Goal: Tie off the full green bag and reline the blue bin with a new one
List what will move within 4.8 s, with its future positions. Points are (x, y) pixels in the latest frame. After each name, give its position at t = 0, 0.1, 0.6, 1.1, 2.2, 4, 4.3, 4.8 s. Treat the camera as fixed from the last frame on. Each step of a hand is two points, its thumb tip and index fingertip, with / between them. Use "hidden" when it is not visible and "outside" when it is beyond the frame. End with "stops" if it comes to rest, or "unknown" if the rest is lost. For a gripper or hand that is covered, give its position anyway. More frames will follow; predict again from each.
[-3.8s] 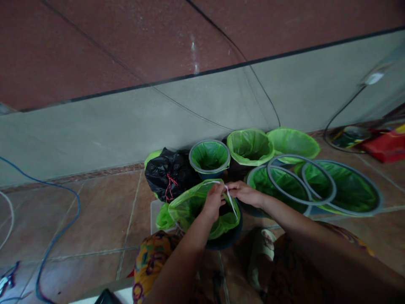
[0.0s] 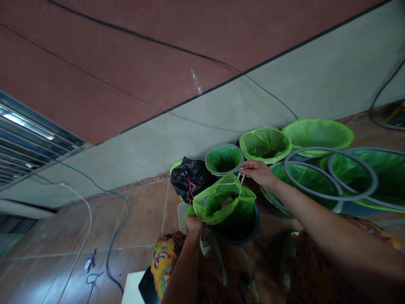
filled green drawstring bag: (223, 203) (224, 201) (231, 209) (229, 212) (227, 202) (233, 202) (232, 205) (231, 208)
left hand: (202, 217)/(201, 218) (198, 213)/(199, 213) (195, 192)/(194, 189) (222, 180)/(225, 173) (213, 188)/(216, 191) (223, 198)/(230, 191) (222, 197)/(229, 193) (219, 191)/(223, 190)
right hand: (238, 172)/(238, 167) (236, 170)/(236, 165) (229, 173)/(227, 169) (215, 199)/(217, 197) (245, 209)/(252, 206) (224, 175)/(224, 184) (226, 188)/(220, 190) (223, 195)/(220, 196)

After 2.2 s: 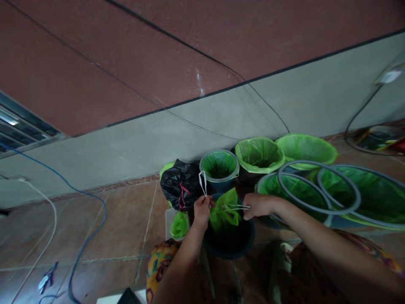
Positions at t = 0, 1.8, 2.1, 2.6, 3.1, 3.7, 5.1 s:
filled green drawstring bag: (225, 213) (231, 213) (230, 216) (230, 219) (228, 213) (226, 216) (227, 221)
left hand: (210, 195)/(212, 199) (221, 207)/(228, 200) (220, 206)/(228, 203) (218, 200)/(222, 198) (214, 200)/(217, 201) (213, 191)/(214, 201) (221, 203)/(219, 203)
right hand: (245, 222)/(252, 218) (224, 183)/(222, 192) (224, 197)/(218, 199) (221, 204)/(217, 205) (229, 195)/(228, 199) (223, 198)/(227, 204) (225, 207)/(226, 209)

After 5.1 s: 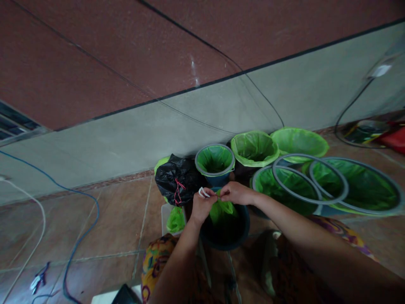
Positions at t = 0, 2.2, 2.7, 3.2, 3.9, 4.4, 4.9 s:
filled green drawstring bag: (223, 215) (220, 215) (222, 216) (166, 178) (153, 173) (148, 187) (152, 187)
left hand: (217, 197)/(215, 197) (220, 203)/(221, 205) (225, 213)/(217, 193) (163, 163)/(159, 154) (165, 178)/(163, 173) (147, 189)/(147, 191) (161, 193)/(160, 189)
right hand: (221, 201)/(222, 203) (226, 222)/(215, 205) (216, 202)/(217, 202) (152, 148)/(154, 151) (162, 172)/(161, 164) (180, 181)/(179, 173) (175, 187)/(171, 181)

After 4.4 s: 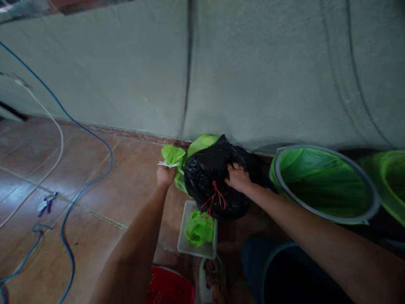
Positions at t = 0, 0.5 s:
left hand: (174, 168)/(172, 169) (189, 180)/(189, 173)
right hand: (226, 179)/(226, 165) (216, 185)/(211, 172)

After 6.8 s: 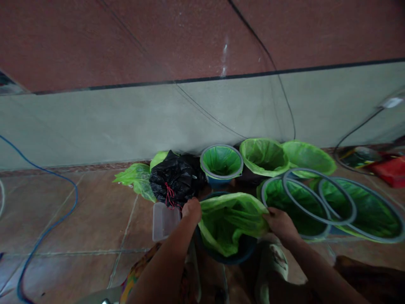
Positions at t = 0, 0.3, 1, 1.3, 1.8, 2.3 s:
empty green bin liner: (230, 221) (233, 230) (225, 229) (225, 233) (228, 226) (226, 223)
right hand: (263, 216)/(259, 217) (283, 231)/(278, 229) (238, 205)/(236, 208) (231, 207)/(227, 207) (237, 199)/(237, 202) (234, 192)/(235, 198)

